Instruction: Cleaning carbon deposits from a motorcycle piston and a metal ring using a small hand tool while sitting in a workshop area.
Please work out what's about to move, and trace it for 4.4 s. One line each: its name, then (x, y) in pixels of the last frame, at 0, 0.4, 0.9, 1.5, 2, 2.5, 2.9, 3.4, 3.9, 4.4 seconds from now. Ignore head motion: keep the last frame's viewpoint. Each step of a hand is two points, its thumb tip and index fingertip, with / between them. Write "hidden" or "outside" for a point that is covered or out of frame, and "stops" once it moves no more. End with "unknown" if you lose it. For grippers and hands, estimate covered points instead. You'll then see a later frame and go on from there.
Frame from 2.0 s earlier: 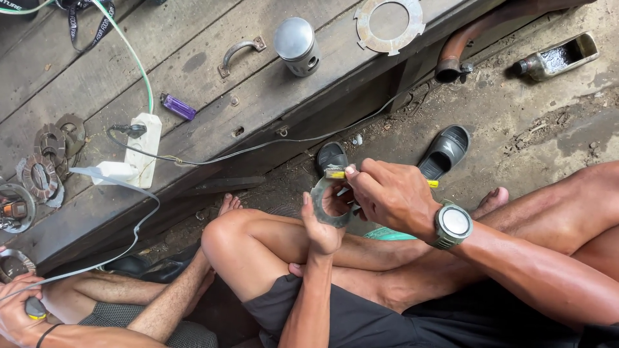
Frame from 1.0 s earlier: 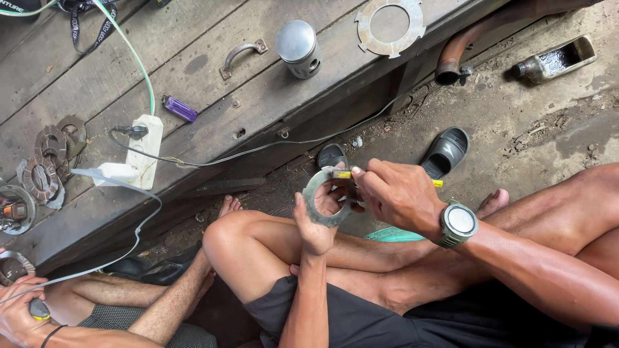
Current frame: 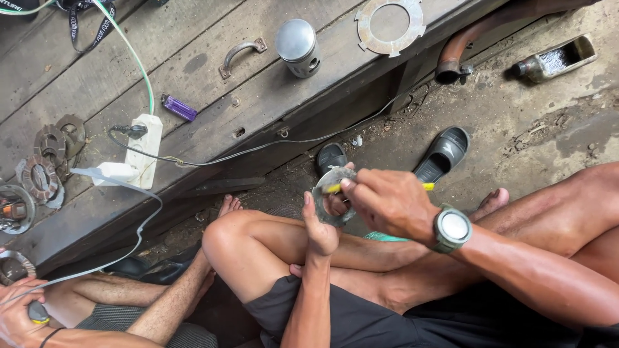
small yellow-handled brush: (336, 189) (342, 177) (344, 175) (343, 172) (344, 176) (338, 181) (333, 191) (334, 189) stops
left hand: (304, 199)/(339, 172) (300, 202)/(342, 168) (298, 209)/(337, 165) (307, 208)/(335, 158) (313, 194)/(336, 161) (313, 194)/(331, 169) stops
right hand: (349, 190)/(360, 196) (356, 183)/(371, 192) (356, 181)/(369, 188) (356, 174)/(361, 177) (355, 177)/(364, 179) (351, 179)/(361, 189) (343, 191)/(355, 199) (346, 192)/(355, 201) (346, 189)/(355, 197) (350, 188)/(355, 196)

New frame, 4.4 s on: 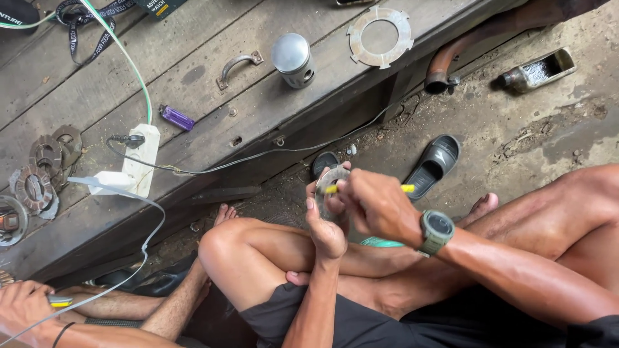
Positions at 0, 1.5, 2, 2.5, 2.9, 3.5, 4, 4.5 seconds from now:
small yellow-handled brush: (332, 189) (337, 182) (341, 177) (344, 173) (336, 183) (346, 172) (344, 173) (340, 176)
left hand: (310, 202)/(326, 172) (303, 200)/(326, 182) (314, 202)/(326, 188) (315, 201)/(329, 189) stops
right hand: (347, 193)/(353, 200) (347, 184)/(354, 187) (351, 185)/(357, 188) (356, 177)/(362, 181) (346, 182)/(355, 187) (355, 171)/(364, 175) (355, 173)/(363, 177) (353, 178)/(361, 184)

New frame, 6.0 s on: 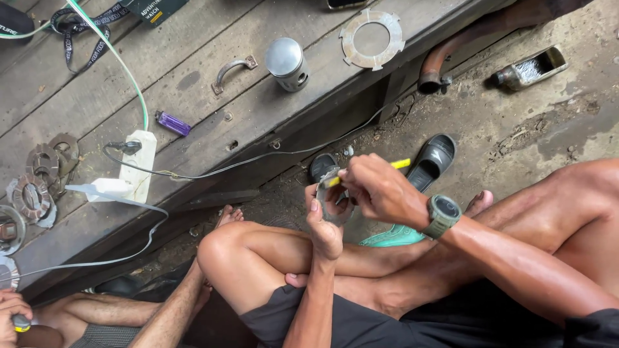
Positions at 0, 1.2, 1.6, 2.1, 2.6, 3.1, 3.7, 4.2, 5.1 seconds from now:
small yellow-handled brush: (334, 182) (336, 179) (338, 177) (337, 179) (335, 183) (334, 183) (338, 176) (337, 178) (368, 146)
left hand: (314, 201)/(330, 187) (312, 202)/(328, 189) (310, 203)/(327, 190) (312, 201)/(329, 187) (311, 202)/(328, 190) (308, 203)/(327, 189) (303, 199)/(326, 187) (304, 200)/(323, 190) (292, 191)/(325, 169)
right hand: (348, 181)/(355, 190) (349, 183)/(357, 186) (352, 178)/(359, 183) (350, 180)/(361, 187) (349, 183)/(357, 192) (348, 182)/(357, 189) (354, 176)/(359, 185) (354, 177)/(359, 186) (362, 156)/(362, 141)

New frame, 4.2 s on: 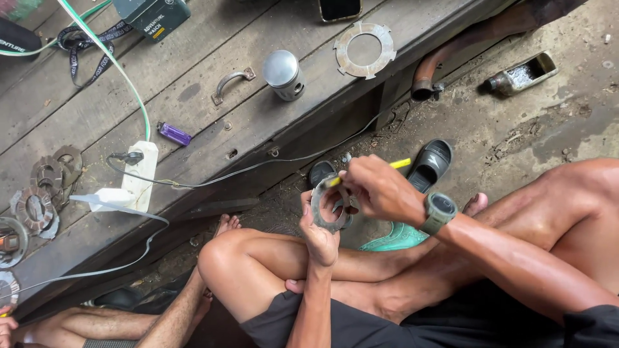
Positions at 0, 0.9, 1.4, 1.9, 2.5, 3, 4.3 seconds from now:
flat metal clutch ring: (332, 203) (327, 199) (327, 191) (338, 193) (338, 197) (340, 199) (340, 204)
small yellow-handled brush: (335, 182) (364, 151) (362, 161) (361, 157) (354, 151) (333, 188) (333, 198)
left hand: (303, 204)/(321, 195) (291, 196)/(322, 173) (305, 189)/(324, 183) (288, 186)/(337, 185) (310, 183)/(345, 182) (321, 190)/(344, 189) (319, 198)/(344, 197)
right hand: (351, 181)/(356, 189) (358, 160)/(358, 146) (351, 180)/(346, 155) (352, 173)/(344, 149) (358, 167)/(358, 148) (341, 182)/(348, 179) (335, 194)/(348, 191)

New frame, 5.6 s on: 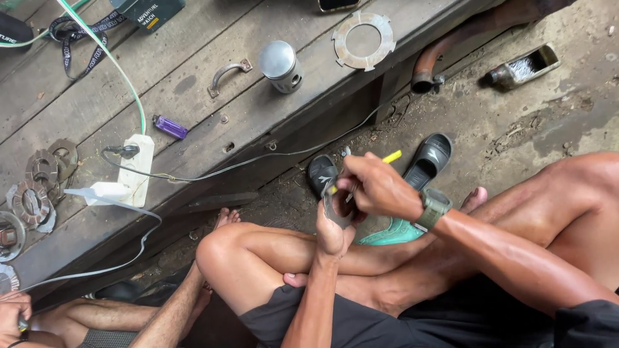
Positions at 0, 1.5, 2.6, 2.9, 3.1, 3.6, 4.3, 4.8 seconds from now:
flat metal clutch ring: (339, 202) (337, 198) (340, 202) (340, 200) (340, 201) (338, 201) (330, 194) (331, 190)
small yellow-handled brush: (334, 189) (328, 200) (335, 183) (335, 182) (335, 182) (333, 186) (322, 209) (325, 201)
right hand: (338, 186)/(349, 186) (328, 197)/(344, 195) (338, 180)/(353, 178) (337, 179)/(352, 178) (338, 178)/(353, 178) (337, 183)/(351, 182) (322, 203)/(338, 204) (323, 195)/(342, 195)

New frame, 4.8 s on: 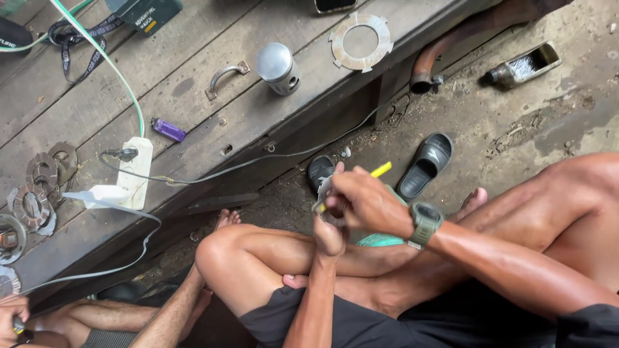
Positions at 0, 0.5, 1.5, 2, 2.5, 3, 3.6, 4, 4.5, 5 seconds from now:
flat metal clutch ring: (329, 196) (330, 185) (363, 198) (373, 212) (347, 213) (344, 218) (346, 222) (343, 215) (347, 221) (341, 218)
small yellow-handled brush: (322, 208) (322, 199) (401, 157) (376, 196) (342, 191) (339, 208) (347, 203) (342, 216) (349, 211) (372, 186)
left hand: (318, 203)/(338, 198) (316, 196)/(334, 191) (324, 191)/(380, 163) (335, 203)/(378, 193) (326, 205)/(353, 194) (321, 214)/(345, 208) (320, 213)/(353, 194) (325, 217)/(343, 195) (337, 200)/(358, 185) (304, 215)/(353, 192)
right hand: (320, 202)/(339, 201) (324, 195)/(341, 193) (411, 158)/(416, 160) (382, 195)/(393, 194) (348, 190)/(360, 189) (345, 204)/(358, 205) (351, 199)/(364, 198) (346, 211)/(361, 214) (356, 209)/(367, 212) (372, 196)/(374, 184)

